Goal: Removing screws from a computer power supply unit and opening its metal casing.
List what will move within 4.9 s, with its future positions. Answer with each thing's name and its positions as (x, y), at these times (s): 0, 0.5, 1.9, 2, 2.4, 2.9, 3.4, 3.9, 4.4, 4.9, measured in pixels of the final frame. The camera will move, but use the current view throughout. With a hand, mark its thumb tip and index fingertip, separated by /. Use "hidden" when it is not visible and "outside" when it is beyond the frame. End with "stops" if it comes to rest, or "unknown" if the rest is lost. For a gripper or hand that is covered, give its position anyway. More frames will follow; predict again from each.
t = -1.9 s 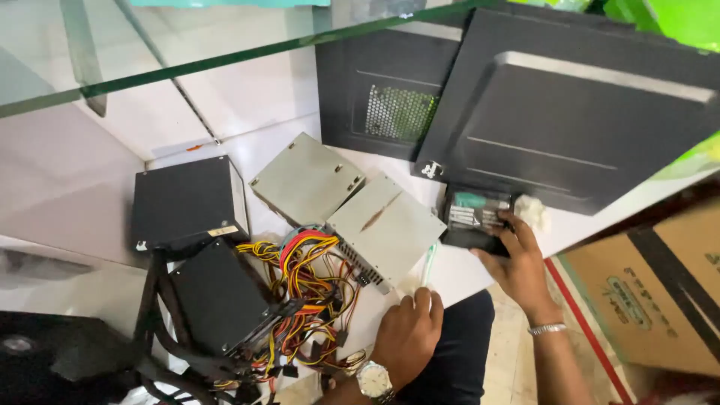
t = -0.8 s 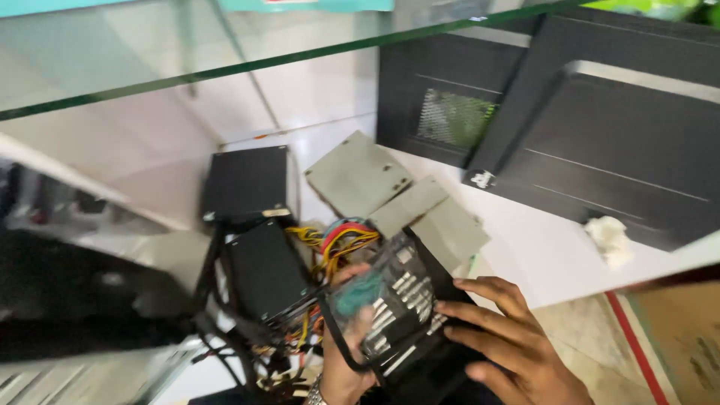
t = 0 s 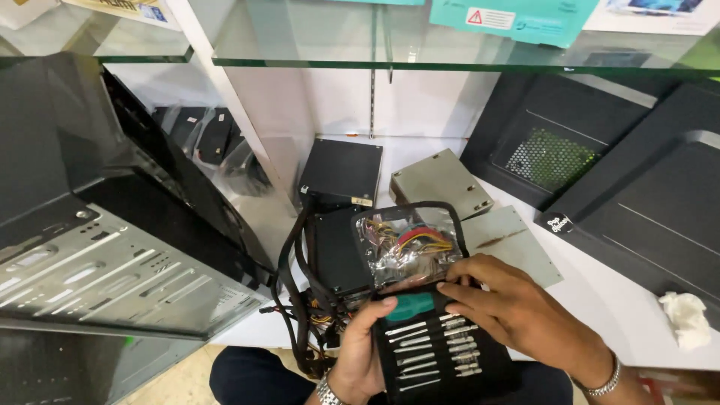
black screwdriver bit pouch: (433, 337) (441, 338) (426, 313) (424, 320) (416, 313) (425, 310) (427, 313) (428, 317) stops
green and black screwdriver handle: (414, 305) (389, 332) (496, 303) (488, 304) (490, 321) (522, 313) (554, 312) (549, 319) (560, 321) (568, 325)
metal screwdriver bit: hidden hidden hidden hidden (425, 313) (464, 309) (478, 309) (475, 321) (483, 324) (485, 328)
left hand: (394, 299)/(419, 301) (388, 288)/(414, 287) (387, 285)/(411, 277) (382, 275)/(409, 275) (370, 263)/(409, 285) (379, 266)/(421, 284) (379, 265)/(388, 279) (378, 272)/(397, 275) (379, 275)/(414, 281) (381, 282)/(392, 278)
right hand: (448, 310)/(435, 288) (388, 339)/(393, 321) (479, 289)/(470, 279) (474, 300)/(466, 289) (465, 319)/(449, 300) (493, 305)/(488, 295) (511, 311)/(514, 301) (507, 325)/(514, 315) (517, 325)/(522, 313) (522, 332)/(530, 323)

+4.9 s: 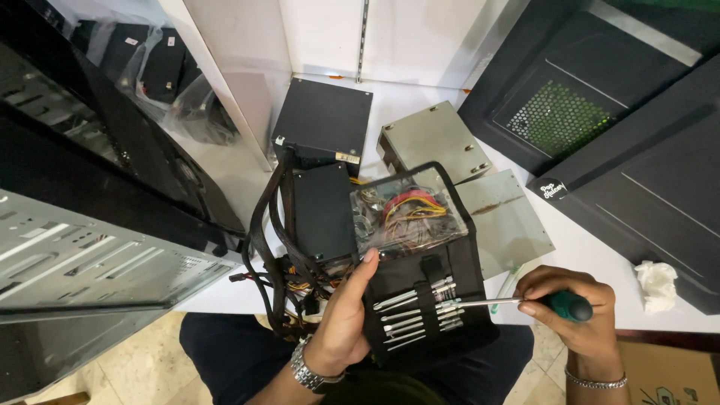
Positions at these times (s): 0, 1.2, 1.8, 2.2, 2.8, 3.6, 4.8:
black screwdriver bit pouch: (421, 298) (607, 316) (596, 290) (589, 273) stops
green and black screwdriver handle: (567, 305) (666, 363) (656, 319) (669, 335) (601, 285) (512, 233) (480, 179)
metal screwdriver bit: (478, 303) (614, 386) hidden hidden (537, 300) (441, 227) (372, 195)
left hand: (371, 255)/(380, 247) (615, 339)/(613, 302) (584, 301)/(583, 278) (544, 379)/(543, 359) (334, 232)/(340, 223) (353, 208)/(323, 185) (364, 197)/(370, 195)
right hand: (517, 309)/(526, 300) (633, 335)/(631, 357) (625, 300)/(625, 310) (659, 308)/(657, 308) (545, 265)/(544, 254) (471, 217)/(471, 219) (446, 173)/(454, 162)

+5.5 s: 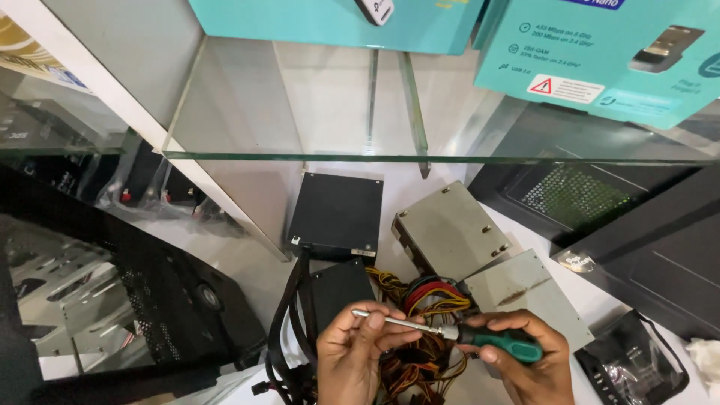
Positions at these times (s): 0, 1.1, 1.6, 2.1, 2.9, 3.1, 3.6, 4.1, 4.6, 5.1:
green and black screwdriver handle: (503, 343) (556, 387) outside outside (601, 380) (593, 390) (613, 394) (578, 377) (580, 379) outside
metal screwdriver bit: (403, 323) (445, 382) outside outside (581, 319) (572, 329) (608, 336) (561, 324) (586, 326) (585, 368)
scratched grey power supply with coloured wires: (526, 298) (526, 298) (526, 298) (526, 298) (526, 298) (526, 298) (526, 298) (509, 322) (514, 328) (510, 340)
beige metal power supply casing: (451, 231) (451, 231) (451, 231) (451, 231) (454, 218) (451, 212) (441, 209) stops
left hand: (378, 309)/(392, 313) (437, 383)/(437, 373) outside outside (492, 263)/(444, 211) (482, 249)/(438, 199) (510, 282)/(487, 234) (494, 370)/(532, 322) (538, 396)/(555, 366) (526, 399)/(518, 346)
right hand: (485, 346)/(487, 327) (539, 397)/(538, 374) outside outside/(506, 404) (591, 368)/(584, 343) (579, 380)/(579, 353) (606, 380)/(605, 360) (567, 365)/(576, 347) (561, 364)/(565, 342) outside/(567, 370)

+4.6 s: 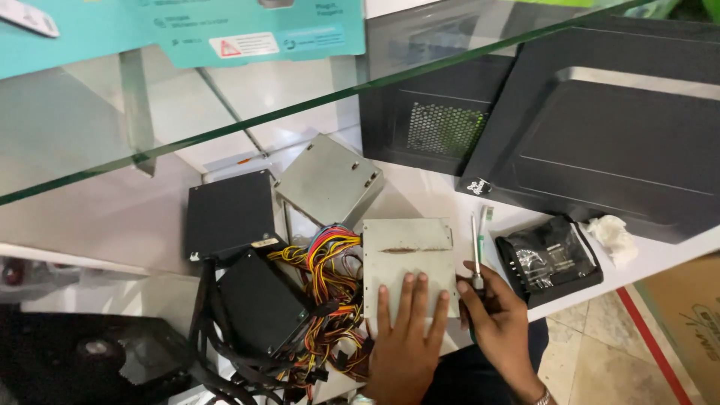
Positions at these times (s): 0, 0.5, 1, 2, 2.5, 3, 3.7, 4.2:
green and black screwdriver handle: (479, 295) (482, 335) (533, 366) hidden hidden hidden (520, 388) (506, 384)
metal screwdriver bit: (475, 245) (461, 285) (463, 311) hidden hidden hidden (439, 324) (433, 322)
scratched grey power supply with coloured wires: (408, 270) (399, 283) (388, 287) (352, 338) (366, 295) (353, 300) (388, 264) (393, 259)
left hand: (435, 324)/(444, 292) (425, 331)/(395, 287) (402, 342)/(368, 286) (325, 384)/(289, 314) (349, 355)/(354, 272) (358, 329)/(337, 296) (390, 321)/(387, 269) (393, 319)/(400, 275)
right hand: (461, 287)/(463, 266) (452, 330)/(448, 292) (508, 372)/(489, 324) (419, 330)/(422, 306) unknown

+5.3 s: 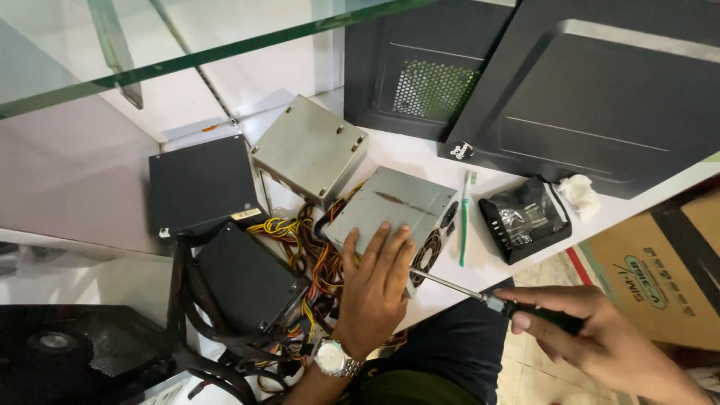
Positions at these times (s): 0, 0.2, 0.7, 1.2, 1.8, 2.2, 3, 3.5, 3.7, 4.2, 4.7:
green and black screwdriver handle: (538, 315) (529, 310) (483, 318) (457, 319) (494, 321) (544, 318) (429, 314) (371, 302) (392, 259) (427, 291) (377, 373)
metal screwdriver bit: (448, 285) (451, 285) (459, 264) (437, 288) (465, 274) (487, 269) (393, 273) (333, 285) (361, 243) (401, 276) (349, 366)
scratched grey power supply with coloured wires: (394, 219) (396, 220) (407, 221) (426, 226) (415, 229) (403, 222) (241, 269) (238, 261) (250, 248) (245, 242) (245, 242)
black sleeved cable bundle: (193, 332) (193, 332) (193, 332) (193, 332) (193, 332) (193, 332) (193, 332) (193, 332) (193, 332) (193, 332) (264, 340)
left hand: (394, 273)/(413, 243) (412, 262)/(418, 246) (434, 304)/(434, 257) (447, 285)/(455, 280) (420, 311)/(445, 258) (411, 284)/(435, 244) (273, 333)/(236, 300) (275, 332)/(217, 295) (284, 310)/(229, 281) (243, 365)/(191, 391) (323, 365)/(307, 355)
right hand: (517, 323)/(491, 296) (516, 313)/(487, 289) (485, 304)/(464, 287) (456, 311)/(432, 299) (478, 333)/(473, 292) (528, 323)/(517, 287) (417, 315)/(412, 305) (351, 313)/(363, 289) (376, 265)/(378, 238) (408, 284)/(419, 287) (360, 400)/(343, 361)

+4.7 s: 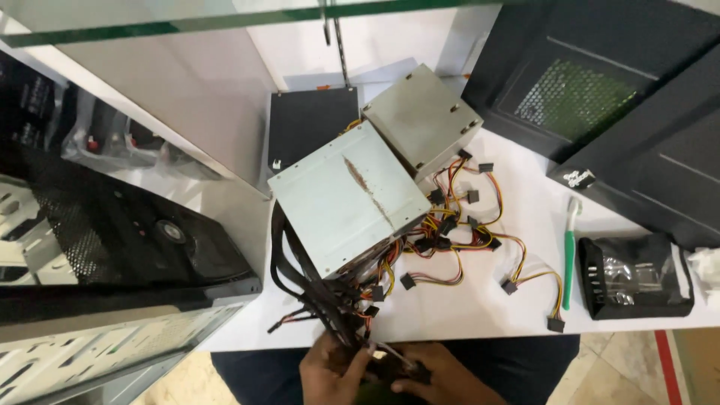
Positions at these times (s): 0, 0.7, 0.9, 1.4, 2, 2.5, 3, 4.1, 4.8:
green and black screwdriver handle: (417, 371) (422, 332) (432, 321) (472, 335) (491, 283) (510, 329) (493, 337) (469, 339) (461, 323)
metal screwdriver bit: (391, 353) (436, 317) (421, 296) (438, 278) (474, 232) (478, 262) (441, 268) (411, 280) (416, 274)
black sleeved cable bundle: (321, 298) (249, 272) (243, 274) (245, 247) stops
left hand: (368, 343)/(355, 327) (294, 286)/(279, 307) (286, 282)/(250, 282) (387, 300)/(324, 238) (385, 258)/(336, 174) (401, 261)/(362, 162) (393, 258)/(395, 177) (384, 265)/(390, 175) (385, 265)/(386, 174)
right hand: (394, 389)/(387, 346) (390, 322)/(408, 339) (403, 319)/(423, 328) (455, 336)/(450, 313) (478, 279)/(483, 257) (493, 331)/(493, 285) (477, 338)/(475, 296) (458, 344)/(449, 305) (462, 332)/(463, 303)

